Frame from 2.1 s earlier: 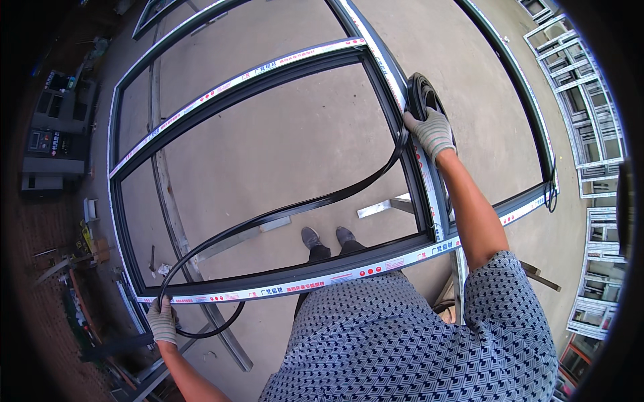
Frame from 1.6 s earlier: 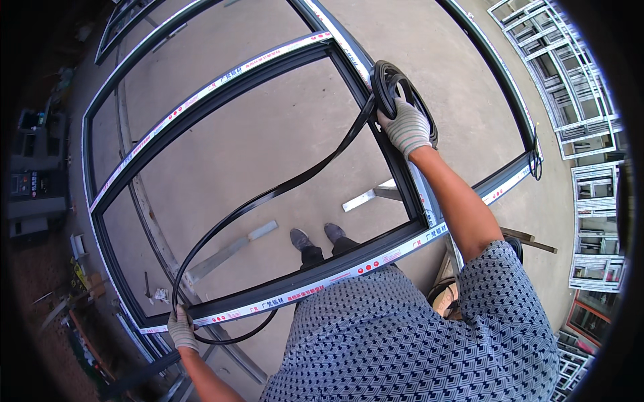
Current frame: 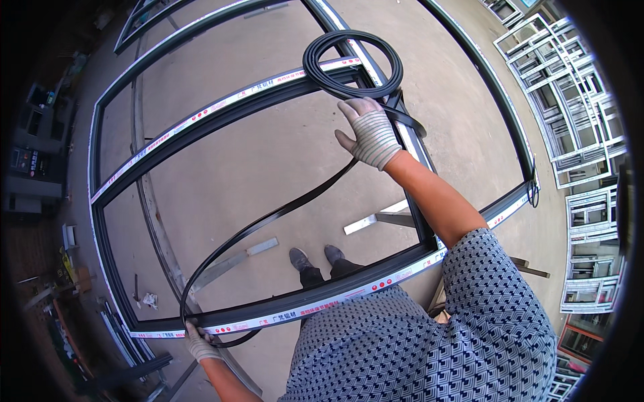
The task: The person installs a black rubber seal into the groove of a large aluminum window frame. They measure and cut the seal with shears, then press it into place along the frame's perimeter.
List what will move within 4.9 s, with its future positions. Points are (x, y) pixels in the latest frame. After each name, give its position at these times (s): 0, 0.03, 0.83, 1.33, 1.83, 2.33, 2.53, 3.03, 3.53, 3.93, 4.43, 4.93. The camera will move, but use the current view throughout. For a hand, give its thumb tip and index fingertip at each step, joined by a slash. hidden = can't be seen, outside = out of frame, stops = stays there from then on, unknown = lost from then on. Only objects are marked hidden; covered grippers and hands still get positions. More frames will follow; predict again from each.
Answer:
long black rubber seal strip with coil: (307, 198) (308, 197) (273, 206) (242, 230) (263, 248) (317, 197) (326, 195) (313, 221) (307, 201) (313, 205) (310, 203) (289, 209)
left hand: (186, 321)/(194, 321) (186, 321)/(194, 321) (168, 307)/(179, 301) (171, 300)/(180, 297) (181, 298)/(187, 294) (212, 283)/(236, 272) (226, 288)/(240, 279) (231, 281)/(237, 279) (214, 283)/(218, 278) (231, 285)/(228, 278) (224, 282)/(226, 278) (216, 284)/(221, 277)
right hand: (342, 131)/(342, 105) (338, 142)/(338, 118) (274, 336)/(266, 325) (276, 339)/(276, 328) (262, 333)/(265, 328) (247, 296)/(249, 289) (246, 297)/(246, 290) (248, 299)/(246, 287) (254, 311)/(255, 302) (249, 308)/(249, 300) (266, 310)/(266, 303) (251, 308)/(251, 301)

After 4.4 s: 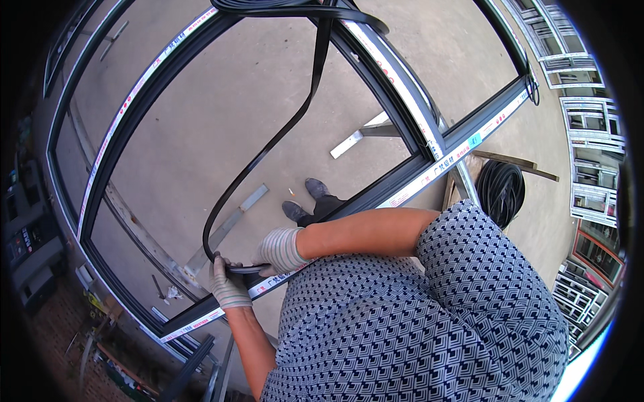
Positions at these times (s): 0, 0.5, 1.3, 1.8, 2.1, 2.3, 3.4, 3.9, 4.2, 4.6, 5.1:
long black rubber seal strip with coil: (277, 139) (250, 154) (163, 247) (160, 295) (158, 303) (145, 305) (144, 317) stops
left hand: (216, 257)/(217, 252) (206, 264)/(210, 254) (163, 300)/(170, 285) (159, 314)/(165, 301) (157, 328)/(166, 313) (162, 348)/(160, 345) (164, 348)/(162, 347) (168, 334)/(159, 339) (168, 335)/(161, 340) stops
right hand: (267, 273)/(265, 264) (249, 276)/(247, 268) (174, 277)/(154, 269) (162, 289)/(162, 281) (157, 296)/(156, 289) (143, 299)/(140, 297) (141, 312)/(140, 309) stops

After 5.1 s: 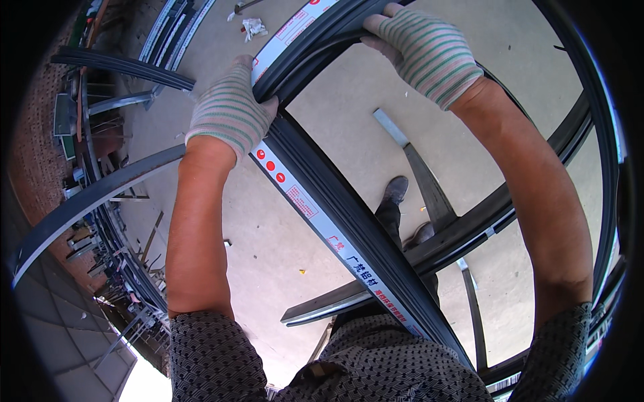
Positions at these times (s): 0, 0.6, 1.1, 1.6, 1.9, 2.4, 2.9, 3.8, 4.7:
long black rubber seal strip with coil: (346, 36) (356, 37) (354, 38) (352, 39) (349, 38) (355, 38) (469, 67) (474, 45) (481, 71)
left hand: (272, 98)/(245, 60) (271, 101)/(253, 63) (268, 102)/(246, 69) (304, 76)/(263, 43) (307, 72)/(262, 43) (308, 71)/(265, 47) (308, 71)/(271, 48) (333, 49)/(290, 20) (347, 29)/outside
right hand: (377, 38)/(386, 35) (383, 38)/(391, 36) (380, 38)/(385, 33) (378, 33)/(379, 26) (376, 31)/(378, 26) (387, 32)/(390, 25) (537, 152)/(541, 146) (512, 143)/(519, 137) (509, 135)/(514, 131)

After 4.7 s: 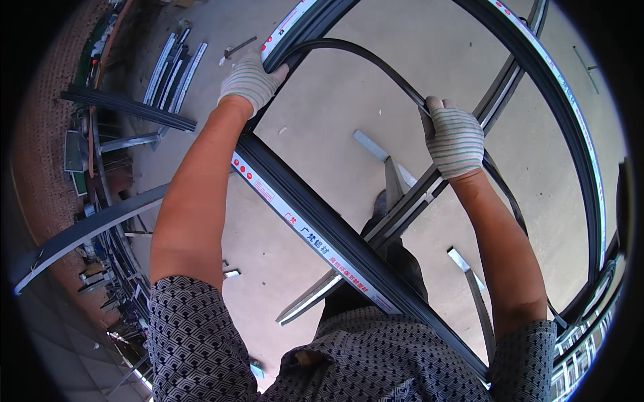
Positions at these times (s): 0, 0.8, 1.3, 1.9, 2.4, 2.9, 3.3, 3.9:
long black rubber seal strip with coil: (387, 68) (391, 81) (388, 76) (395, 85) (398, 85) (394, 55) (385, 39) (388, 38)
left hand: (284, 70)/(257, 50) (246, 119)/(218, 103) (238, 133)/(223, 94) (252, 115)/(227, 81) (291, 59)/(265, 41) (303, 53)/(278, 29) (310, 46)/(279, 29) (309, 42)/(280, 34)
right hand: (427, 111)/(433, 107) (428, 114)/(430, 108) (428, 112)/(431, 108) (432, 117)/(433, 113) (431, 117)/(434, 113) (424, 88)/(431, 90) (416, 72)/(421, 74) (416, 67)/(421, 70)

